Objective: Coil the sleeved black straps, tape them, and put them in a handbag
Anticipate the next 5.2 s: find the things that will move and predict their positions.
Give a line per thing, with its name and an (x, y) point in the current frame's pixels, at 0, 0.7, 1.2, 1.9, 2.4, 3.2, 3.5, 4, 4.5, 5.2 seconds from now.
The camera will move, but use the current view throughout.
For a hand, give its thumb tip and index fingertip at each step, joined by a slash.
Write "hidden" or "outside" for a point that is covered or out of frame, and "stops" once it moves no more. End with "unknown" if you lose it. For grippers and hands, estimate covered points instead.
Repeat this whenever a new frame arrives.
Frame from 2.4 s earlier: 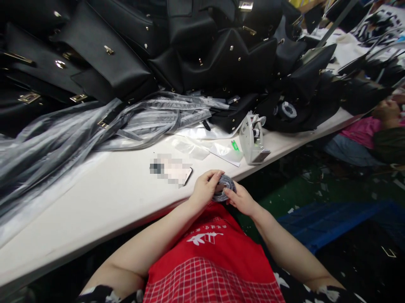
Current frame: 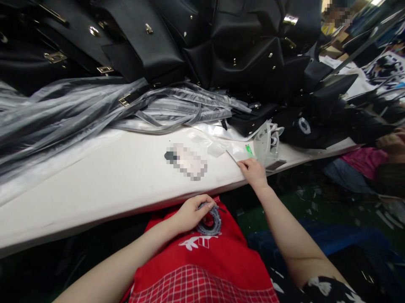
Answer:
white and brown paper strip: (233, 159) (232, 155) (237, 153) (235, 157) (219, 174) (213, 204) (211, 202) (216, 206) (215, 205) (213, 203)
left hand: (214, 203)/(215, 208) (214, 206)/(215, 211) (215, 206)/(215, 210) (214, 205)/(214, 210) (214, 205)/(214, 210) (215, 206)/(214, 212) (215, 206)/(214, 209) (211, 203)/(209, 215) (213, 206)/(213, 213) (212, 203)/(217, 213)
right hand: (240, 163)/(239, 163) (240, 157)/(240, 157) (235, 159)/(245, 158) (238, 156)/(235, 161) (220, 173)/(222, 179) (216, 202)/(219, 211) (217, 203)/(220, 212) (218, 207)/(226, 214) (217, 206)/(215, 205) (219, 207)/(208, 202)

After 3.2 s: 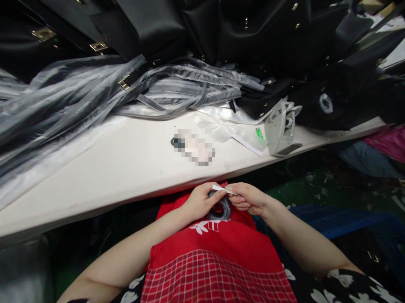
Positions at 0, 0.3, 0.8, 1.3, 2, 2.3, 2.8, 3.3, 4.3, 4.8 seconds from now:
right hand: (225, 188)/(229, 196) (227, 189)/(230, 197) (228, 192)/(235, 199) (227, 192)/(225, 190) (229, 193)/(217, 187) stops

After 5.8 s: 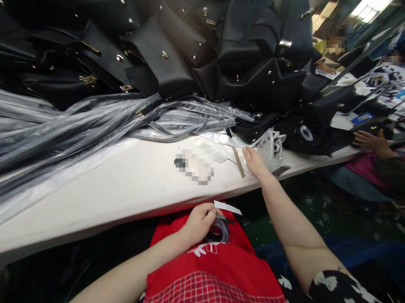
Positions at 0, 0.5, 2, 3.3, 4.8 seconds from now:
white and brown paper strip: (228, 208) (243, 211) (224, 219) (229, 214) hidden
left hand: (216, 211)/(222, 220) (218, 208)/(222, 216) (226, 221)/(222, 226) (229, 221)/(222, 216) unknown
right hand: (246, 150)/(243, 150) (239, 209)/(239, 212) (223, 208)/(225, 217) (225, 219)/(228, 221) (290, 165)/(287, 169)

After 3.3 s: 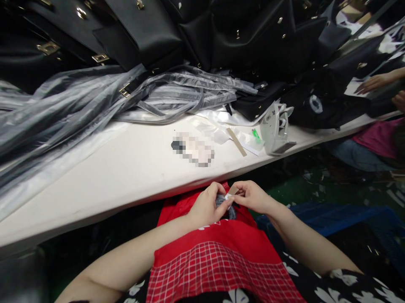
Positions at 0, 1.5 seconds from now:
right hand: (228, 198)/(230, 199) (295, 140)/(291, 145)

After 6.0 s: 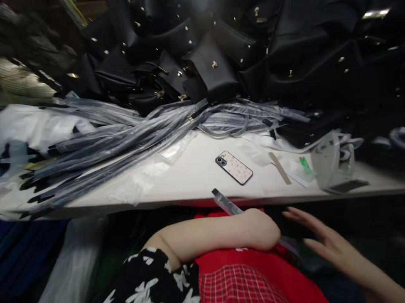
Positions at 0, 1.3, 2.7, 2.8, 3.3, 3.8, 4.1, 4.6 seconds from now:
sleeved black strap: (233, 209) (287, 226) (283, 208) (295, 210) (292, 200) (297, 207) (276, 197) (287, 198)
left hand: (270, 240)/(264, 243) (260, 220)/(254, 233) (285, 171)/(294, 176) (292, 185)/(292, 184) (301, 183)/(308, 186) (294, 184)/(310, 213) (275, 165)/(281, 170) (280, 176)/(288, 202)

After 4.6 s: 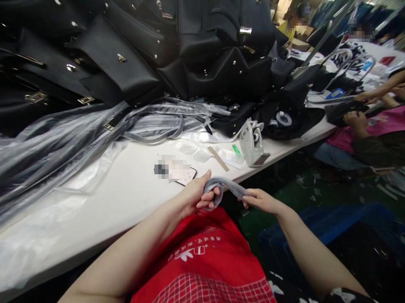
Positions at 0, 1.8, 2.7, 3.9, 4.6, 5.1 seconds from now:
sleeved black strap: (223, 187) (214, 192) (209, 209) (204, 227) (200, 228) (201, 229)
white and brown paper strip: (218, 159) (218, 159) (218, 159) (216, 154) (209, 205) (206, 226)
left hand: (210, 170)/(219, 193) (200, 178)/(207, 181) (209, 195)/(214, 191) (203, 205)/(210, 212) (199, 201)/(208, 212) (200, 203)/(207, 213)
right hand: (243, 197)/(239, 200) (218, 201)/(212, 197) (210, 201)/(207, 203) (220, 161)/(222, 163) (219, 207)/(225, 214) (208, 227)/(216, 230)

